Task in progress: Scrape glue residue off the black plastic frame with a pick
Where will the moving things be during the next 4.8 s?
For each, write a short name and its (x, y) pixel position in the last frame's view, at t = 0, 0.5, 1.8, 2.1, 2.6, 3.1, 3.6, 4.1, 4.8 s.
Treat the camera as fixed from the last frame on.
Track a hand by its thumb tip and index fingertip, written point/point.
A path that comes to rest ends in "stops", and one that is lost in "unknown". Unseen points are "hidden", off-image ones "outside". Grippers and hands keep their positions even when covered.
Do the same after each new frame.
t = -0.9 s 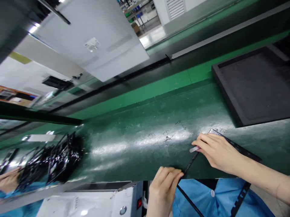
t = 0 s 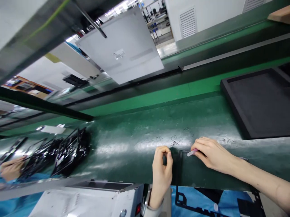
black plastic frame: (216, 184) (216, 183) (215, 184) (213, 183) (215, 177) (215, 177) stops
pink-handled scraping pick: (193, 152) (192, 154) (192, 154) (193, 151) (199, 143) stops
left hand: (168, 152)/(171, 156) (168, 148)/(171, 153) (176, 181)/(179, 186) (169, 163)/(170, 166) (174, 163)/(177, 164) (173, 166)/(179, 169) (169, 161)/(172, 165) (171, 173)/(174, 175) (160, 172)/(163, 176)
right hand: (194, 151)/(195, 154) (194, 152)/(194, 156) (196, 152)/(195, 154) (196, 149)/(196, 152) (201, 142)/(201, 144) (201, 142)/(200, 145) (202, 141)/(201, 145) stops

